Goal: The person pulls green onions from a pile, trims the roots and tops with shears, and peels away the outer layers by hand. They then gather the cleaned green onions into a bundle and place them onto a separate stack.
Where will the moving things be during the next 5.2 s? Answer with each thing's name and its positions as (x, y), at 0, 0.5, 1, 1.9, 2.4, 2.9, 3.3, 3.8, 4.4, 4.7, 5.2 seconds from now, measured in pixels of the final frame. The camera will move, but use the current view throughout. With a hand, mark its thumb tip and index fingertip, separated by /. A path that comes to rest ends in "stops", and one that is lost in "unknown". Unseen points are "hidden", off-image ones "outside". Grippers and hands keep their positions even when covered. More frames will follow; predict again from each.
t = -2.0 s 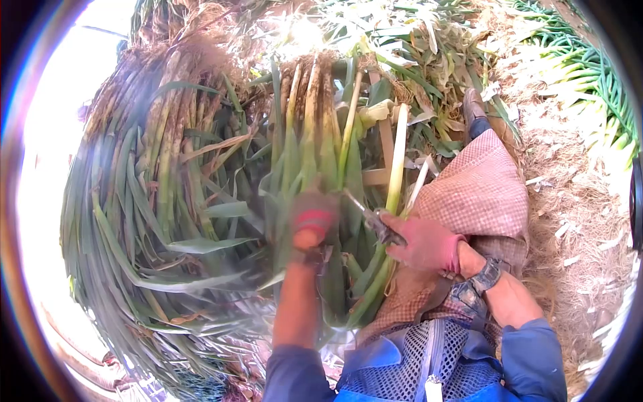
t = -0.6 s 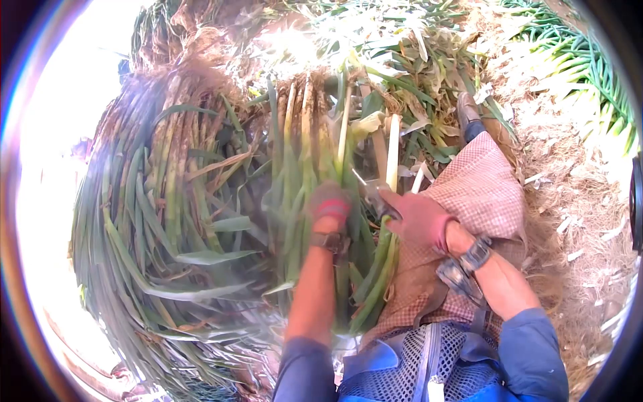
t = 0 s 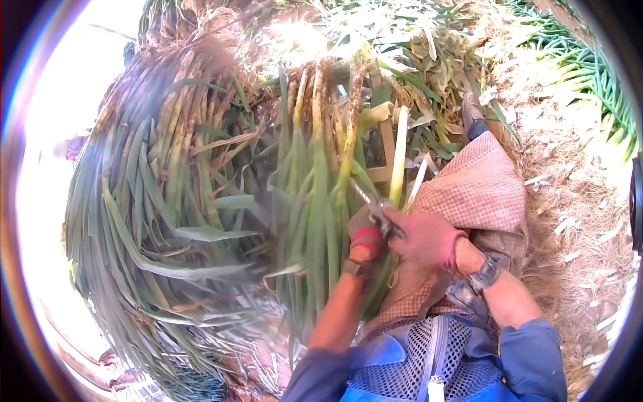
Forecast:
metal trimming tool with narrow tip: (376, 209) (367, 174) (351, 158) (350, 123) (384, 182) (387, 188) (381, 193) (377, 202) (341, 185) (334, 150) (337, 128)
thin green onion: (348, 149) (348, 149) (348, 149) (348, 149) (348, 149) (348, 149) (348, 149) (382, 171) (370, 189) stops
thick green onion: (346, 169) (334, 159) (331, 151) (339, 146) (356, 161) (418, 184) (399, 173) stops
left hand: (387, 208)/(379, 207) (375, 198)/(369, 194) (337, 177)/(329, 166) (349, 169)/(332, 184) (363, 195)/(346, 202) (401, 225)/(388, 229) (350, 185)/(340, 187) (372, 206)/(361, 208) (320, 182)/(311, 177) (328, 179)/(314, 173) (340, 174)/(320, 172)
right hand: (394, 236)/(392, 203) (376, 197)/(376, 167) (364, 175)/(363, 148) (361, 138)/(360, 118) (398, 207)/(395, 178) (401, 211)/(402, 176) (391, 219)/(391, 185) (393, 222)/(390, 185) (353, 207)/(352, 179) (345, 164)/(343, 141) (350, 142)/(348, 120)

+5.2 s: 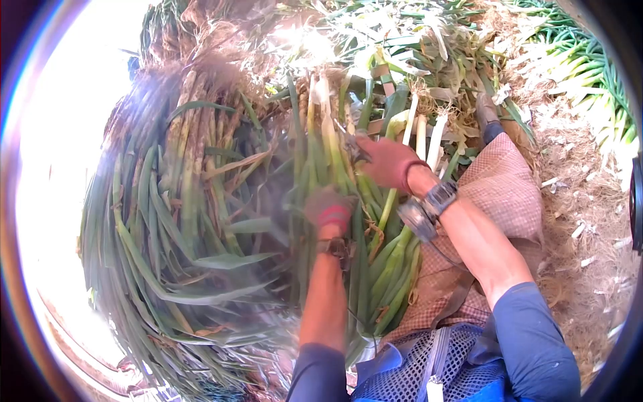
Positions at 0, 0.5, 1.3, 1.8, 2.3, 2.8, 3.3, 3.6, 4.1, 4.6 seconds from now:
metal trimming tool with narrow tip: (352, 147) (392, 237) (382, 251) (382, 250) (390, 241) (400, 202) (412, 187) (401, 214) (406, 224) (388, 216)
long green onion: (338, 168) (347, 183) (351, 199) (349, 205) (355, 211) (377, 219) (434, 223) (431, 205) stops
long loose onion leaf: hidden hidden hidden hidden hidden hidden (369, 197) (365, 187) (292, 119) (307, 79)
left hand: (357, 192)/(337, 189) (362, 218)/(345, 220) (364, 228)/(347, 239) (365, 228)/(345, 241) (371, 237)/(349, 246) (392, 248)/(369, 256) (434, 258)/(411, 262) (384, 196)/(368, 204) (235, 115)/(239, 109) (361, 200)/(363, 199)
right hand: (366, 162)/(363, 137) (411, 261)/(403, 227) (402, 274)/(395, 241) (396, 270)/(391, 236) (403, 258)/(396, 227) (408, 218)/(410, 184) (425, 211)/(425, 173) (417, 236)/(413, 201) (420, 241)/(414, 211) (404, 229)/(399, 202)

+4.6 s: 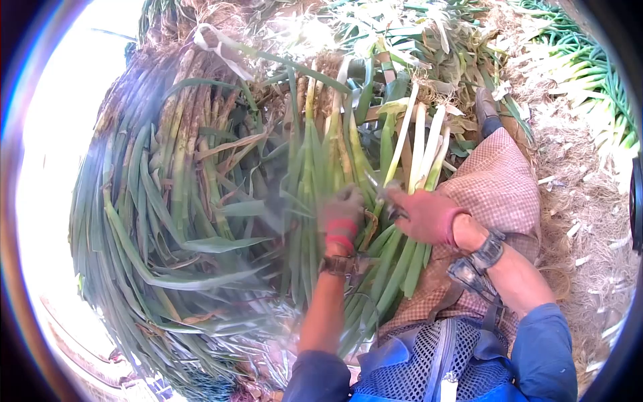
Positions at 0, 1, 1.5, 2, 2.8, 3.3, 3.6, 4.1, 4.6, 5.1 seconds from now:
metal trimming tool with narrow tip: (387, 201) (369, 131) (370, 122) (413, 183) (390, 242) (382, 188) (370, 141) (381, 145) (393, 229) (369, 202)
green onion: (359, 166) (357, 153) (358, 152) (380, 174) (382, 185) stops
slender green onion: (347, 166) (347, 166) (347, 166) (347, 166) (362, 189) (359, 188) (361, 184) (362, 180) stops
left hand: (358, 185)/(360, 185) (373, 170)/(353, 163) (375, 169)/(357, 167) (385, 202)/(375, 205) (363, 224)/(362, 219) (354, 218)/(350, 214) (366, 214)/(352, 209) (371, 206)/(362, 210) (369, 207)/(358, 218) (340, 205)/(337, 205)
right hand: (404, 214)/(398, 188) (378, 142)/(373, 120) (382, 131)/(375, 115) (424, 209)/(420, 175) (410, 269)/(406, 244) (391, 203)/(391, 175) (376, 155)/(379, 132) (387, 160)/(389, 137) (411, 252)/(404, 226) (384, 214)/(379, 187)

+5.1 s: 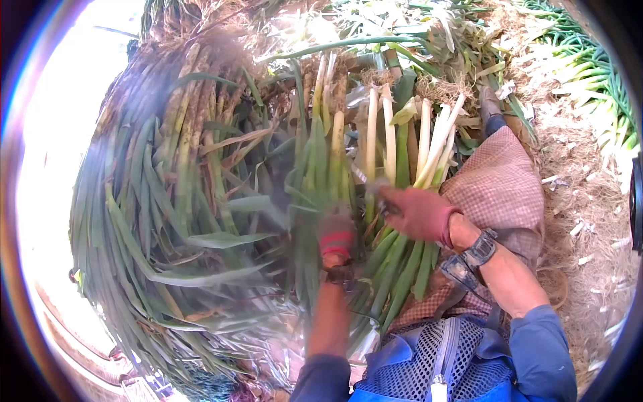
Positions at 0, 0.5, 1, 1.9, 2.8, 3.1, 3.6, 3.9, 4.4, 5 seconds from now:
metal trimming tool with narrow tip: (378, 197) (365, 189) (368, 143) (390, 236) (373, 240) (372, 227) (366, 143) (377, 182) (415, 200) (425, 188)
thick green onion: (337, 161) (337, 161) (341, 160) (343, 171) (343, 177) (343, 177) (344, 175) (341, 170) (322, 146) (357, 144)
left hand: (347, 201)/(343, 201) (335, 194)/(323, 190) (345, 192)/(335, 190) (350, 211)/(328, 208) (346, 220)/(329, 207) (348, 217)/(328, 205) (350, 219)/(331, 209) (340, 220)/(328, 209) (320, 179)/(315, 171) (354, 180)/(344, 166)
right hand: (393, 209)/(387, 182) (378, 204)/(375, 178) (376, 158)/(377, 138) (406, 257)/(400, 220) (387, 256)/(380, 227) (385, 246)/(379, 217) (373, 154)/(373, 134) (387, 201)/(383, 176) (426, 227)/(421, 184) (434, 215)/(433, 175)

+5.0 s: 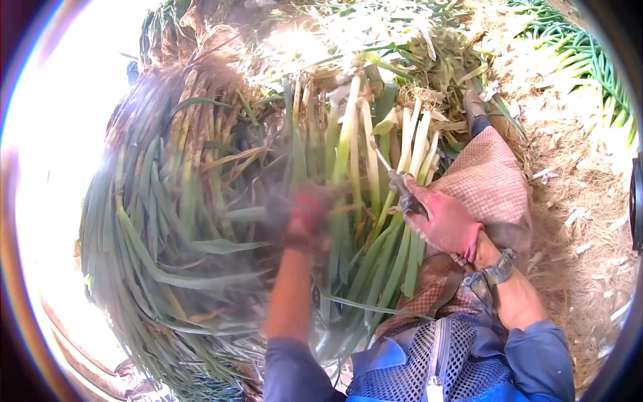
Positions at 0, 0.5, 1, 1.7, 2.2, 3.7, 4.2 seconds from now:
metal trimming tool with narrow tip: (401, 189) (372, 167) (361, 184) (342, 171) (338, 135) (361, 186) (342, 131)
thick green onion: (343, 156) (362, 142) (338, 125) stops
slender curved green onion: hidden hidden (323, 161) (322, 158) (325, 151) (333, 175) (333, 167)
left hand: (341, 188)/(331, 176) (391, 215)/(376, 204) (338, 186)/(329, 189) (338, 191)/(330, 191) (347, 181)/(331, 179) (343, 205)/(334, 210) (350, 207)/(337, 209)
right hand: (410, 213)/(409, 177) (384, 187)/(375, 161) (375, 193)/(371, 170) (352, 182)/(347, 165) (346, 139)/(345, 125) (371, 198)/(368, 177) (354, 137)/(350, 128)

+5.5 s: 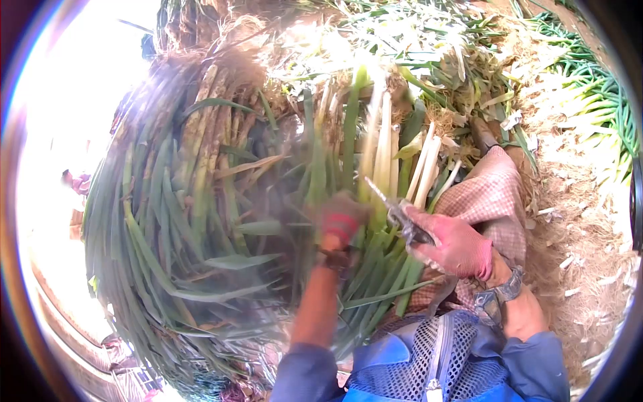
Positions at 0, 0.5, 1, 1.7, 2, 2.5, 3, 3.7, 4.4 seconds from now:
metal trimming tool with narrow tip: (402, 219) (393, 212) (372, 189) (347, 158) (366, 197) (346, 153) (361, 167) (360, 211) (345, 190)
slender curved green onion: (366, 173) (388, 154) stops
slender green onion: (333, 161) (333, 161) (324, 157) (333, 161) (333, 169) (335, 170) (340, 176) (363, 178) (348, 171)
left hand: (370, 203)/(354, 205) (319, 172)/(311, 172) (333, 165)/(313, 163) (348, 200)/(329, 202) (346, 201)/(331, 204) (349, 203)/(331, 206) (356, 214)/(339, 218) (370, 228)/(354, 229) (318, 193)/(314, 195)
right hand: (415, 241)/(410, 199) (403, 234)/(401, 196) (380, 210)/(377, 183) (360, 171)/(354, 152) (378, 211)/(367, 190) (354, 161)/(349, 144) (375, 183)/(367, 162) (382, 226)/(367, 204) (354, 205)/(351, 187)

